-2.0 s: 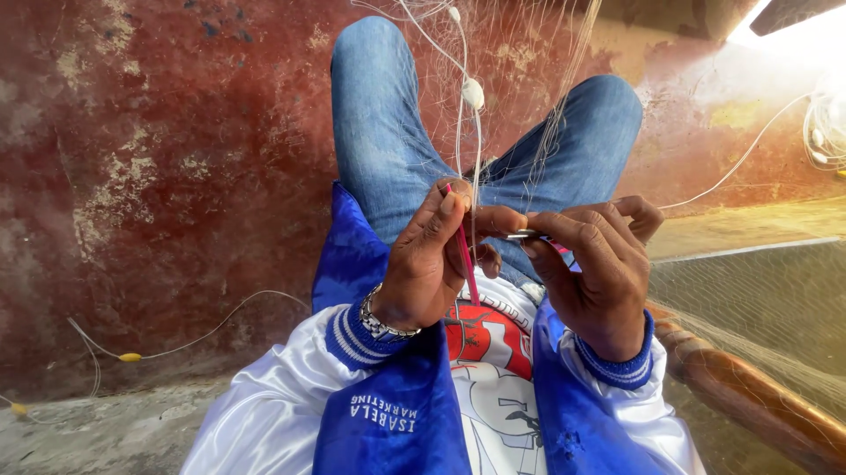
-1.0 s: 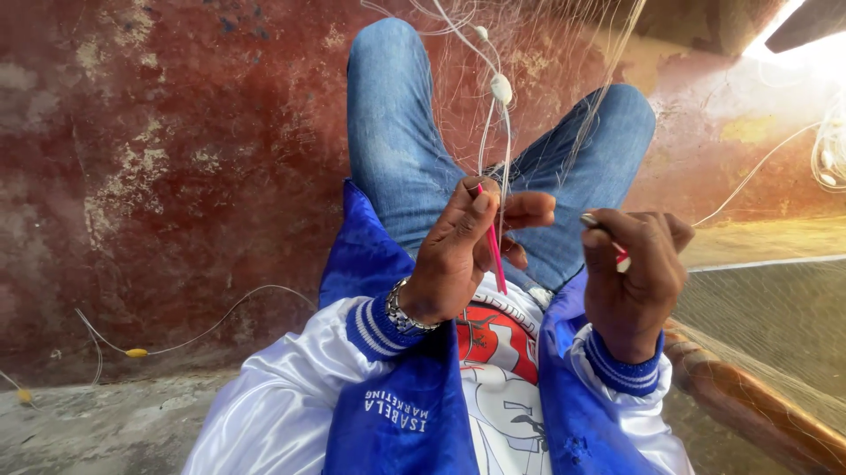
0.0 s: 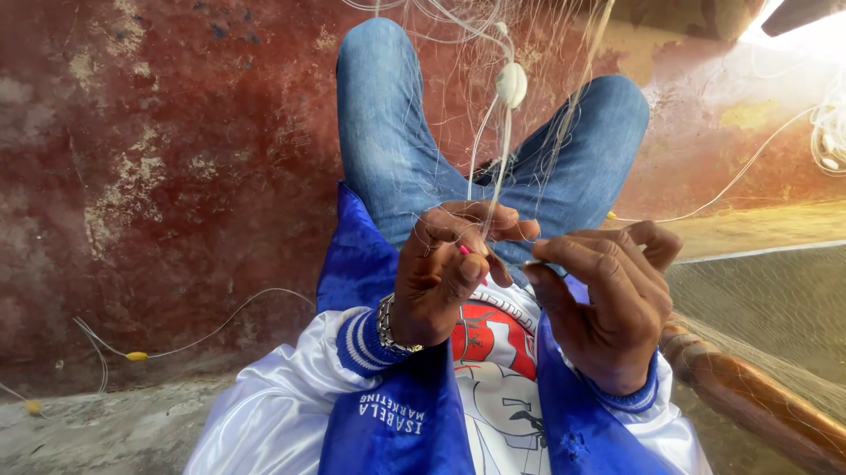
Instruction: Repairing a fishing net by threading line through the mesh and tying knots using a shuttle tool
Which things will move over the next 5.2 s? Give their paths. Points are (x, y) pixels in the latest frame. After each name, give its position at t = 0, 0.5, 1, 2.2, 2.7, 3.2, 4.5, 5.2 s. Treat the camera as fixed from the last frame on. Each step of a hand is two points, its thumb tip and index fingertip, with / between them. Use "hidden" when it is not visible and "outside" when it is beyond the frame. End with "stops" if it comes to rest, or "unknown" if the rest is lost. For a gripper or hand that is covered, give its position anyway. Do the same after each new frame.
pink netting shuttle: (467, 253) (469, 259) (471, 261) (443, 234) (420, 217) (437, 231) (634, 236) (644, 244)
pink-handled scissors: (542, 265) (549, 243) (553, 241) (573, 250) (530, 254) (542, 255) stops
fishing net with white float line: (497, 195) (495, 204) (494, 204) (451, 174) (425, 180) (446, 188) (503, 224) (507, 223)
left hand: (479, 266)/(478, 236) (482, 272)/(482, 254) (484, 277)/(481, 258) (426, 200)/(436, 193) (390, 172)/(408, 172) (417, 210)/(427, 208) (408, 142)/(425, 138) (381, 144)/(395, 144)
right hand: (520, 262)/(537, 256) (517, 246)/(531, 231) (518, 246)/(531, 224) (544, 245)/(545, 229) (518, 246)/(520, 237) (436, 247)/(439, 227) (628, 221)/(628, 243) (627, 230)/(636, 252)

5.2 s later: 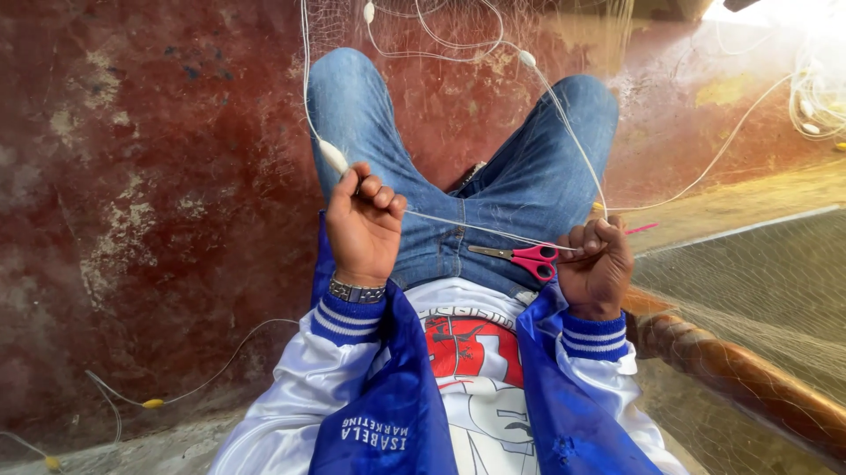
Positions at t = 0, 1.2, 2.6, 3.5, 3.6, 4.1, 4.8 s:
pink netting shuttle: (621, 235) (642, 239) (607, 248) (596, 250) (594, 247) (581, 240) (571, 244)
fishing net with white float line: (482, 231) (478, 225) (484, 262) (515, 241) (512, 237) (509, 236) (492, 255)
left hand: (348, 170)/(362, 168) (352, 163)/(367, 165) (402, 184)/(406, 183) (466, 198)/(485, 206) (455, 195)/(472, 203) (419, 177)/(433, 198) (416, 180)/(438, 185)
right hand: (603, 222)/(615, 244) (621, 226)/(635, 240) (582, 238)/(597, 248) (580, 237)/(609, 206) (579, 231)/(606, 201) (582, 237)/(573, 231) (572, 244)/(563, 238)

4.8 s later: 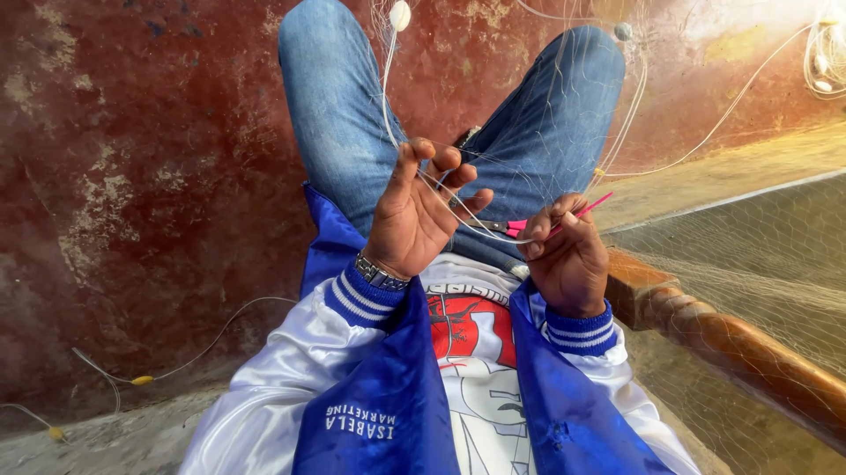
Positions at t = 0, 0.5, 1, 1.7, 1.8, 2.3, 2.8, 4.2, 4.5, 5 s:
pink netting shuttle: (571, 218) (560, 219) (499, 227) (539, 257) (530, 250) (516, 230) (473, 220) (478, 212) stops
pink-handled scissors: (510, 228) (510, 228) (494, 226) (541, 237) (545, 239) (528, 232) (468, 224) (504, 242) (504, 235) (513, 212)
fishing net with white float line: (485, 231) (480, 242) (475, 233) (481, 231) (482, 232) (457, 199) (452, 197) (454, 202) (459, 202) (469, 210)
left hand: (401, 148)/(425, 154) (407, 150)/(434, 151) (407, 161)/(431, 181) (407, 167)/(428, 189) (410, 170)/(430, 190) (367, 160)/(393, 173) (361, 156)/(385, 171) (370, 153)/(393, 168) (374, 155)/(397, 169) (391, 161)/(414, 179)
right hand: (572, 218)/(562, 211) (557, 218)/(550, 210) (498, 232)/(500, 217) (531, 239)/(526, 222) (528, 231)/(525, 220) (513, 230)/(513, 220) (480, 227)/(479, 216) (503, 250)/(507, 242) (499, 246)/(495, 226) (508, 216)/(505, 209)

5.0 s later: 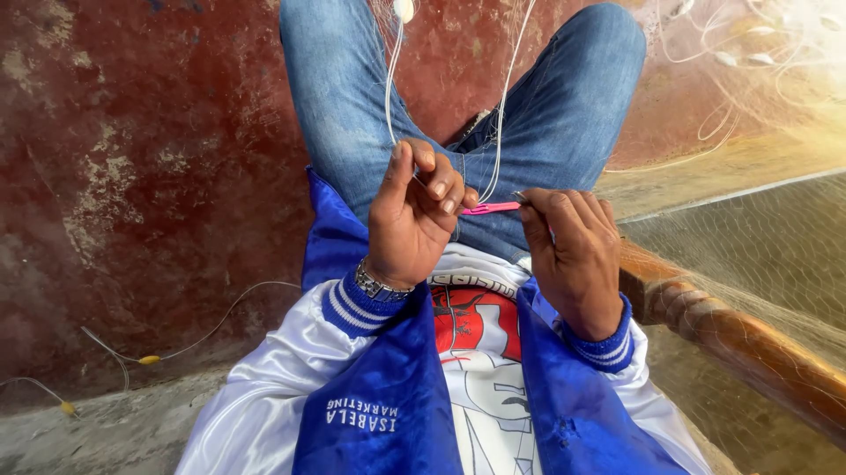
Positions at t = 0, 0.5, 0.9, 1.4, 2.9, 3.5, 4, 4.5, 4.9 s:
pink-handled scissors: (527, 202) (509, 195) (504, 179) (498, 168) (531, 209) (578, 194) (589, 196) (587, 205) (575, 217)
fishing net with white float line: (480, 199) (483, 200) (483, 200) (481, 200) (482, 198) (502, 181) (507, 191) (512, 208) (513, 211)
left hand: (398, 146)/(422, 165) (407, 153)/(432, 175) (414, 159)/(439, 180) (414, 157)/(439, 178) (392, 139)/(417, 154) (399, 128)/(411, 108) (405, 133)/(417, 133) (454, 160)/(451, 148) (461, 162)/(449, 137)
right hand: (521, 206)/(518, 198) (501, 189)/(506, 192) (496, 176)/(500, 173) (492, 173)/(499, 169) (548, 164)/(532, 167) (615, 166)/(594, 164) (628, 171)/(609, 170) (626, 183)/(609, 185) (607, 202)/(592, 202)

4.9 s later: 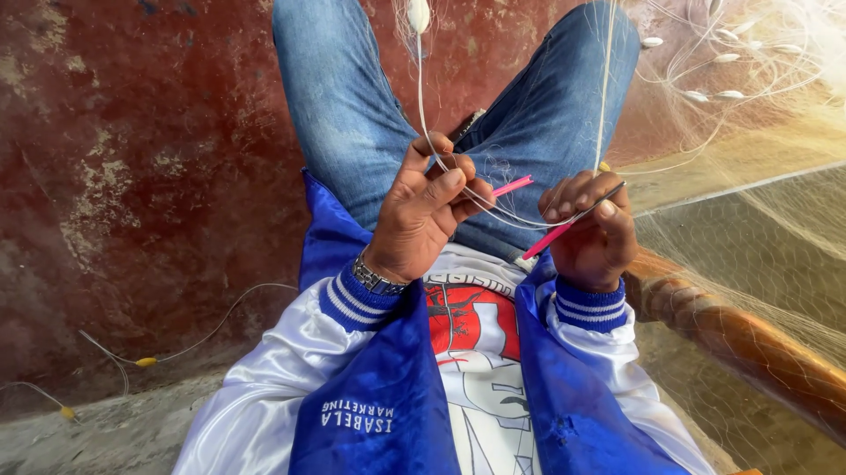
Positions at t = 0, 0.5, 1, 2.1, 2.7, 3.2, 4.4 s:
pink-handled scissors: (571, 222) (550, 220) (539, 195) (536, 167) (515, 166) (495, 205) (528, 188)
fishing net with white float line: (509, 218) (507, 220) (480, 213) (473, 225) (467, 214) (464, 216) (466, 223)
left hand: (456, 170)/(444, 145) (443, 172)/(424, 150) (436, 178)/(415, 154) (428, 172)/(423, 137) (436, 173)/(417, 138) (430, 165)/(412, 135) (427, 162)/(420, 139)
right hand: (603, 207)/(588, 207) (580, 201)/(568, 199) (487, 220)/(492, 175) (487, 184)/(489, 183) (520, 175)/(502, 155) (487, 203)/(480, 204) (496, 194)/(458, 184)

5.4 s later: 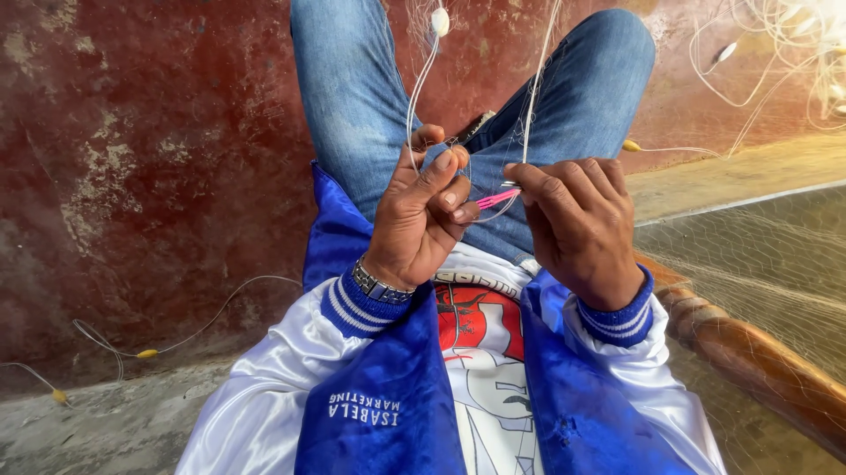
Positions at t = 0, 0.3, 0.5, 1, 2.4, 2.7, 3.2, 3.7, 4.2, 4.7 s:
pink-handled scissors: (522, 185) (549, 184) (531, 193) (581, 172) (521, 212) (528, 216) (507, 193) (502, 193) (498, 189) (546, 190)
fishing net with white float line: (486, 219) (486, 214) (482, 212) (484, 216) (483, 214) (483, 214) (482, 201) (483, 195) (483, 192) (480, 205)
left hand: (445, 158)/(437, 132) (447, 156)/(434, 130) (457, 166)/(443, 144) (451, 166)/(452, 150) (447, 178)/(443, 156) (450, 181)/(446, 158) (471, 196)/(440, 169) (475, 194)/(440, 178) (476, 194)/(442, 178) (429, 162)/(412, 160)
right hand: (528, 187)/(509, 170) (541, 191)/(530, 165) (485, 213)/(488, 174) (531, 164)/(527, 167) (511, 214)/(513, 204) (511, 211)/(513, 198) (507, 194)/(512, 184) (503, 196)/(506, 183) (505, 198)/(500, 175) (541, 176)/(534, 170)

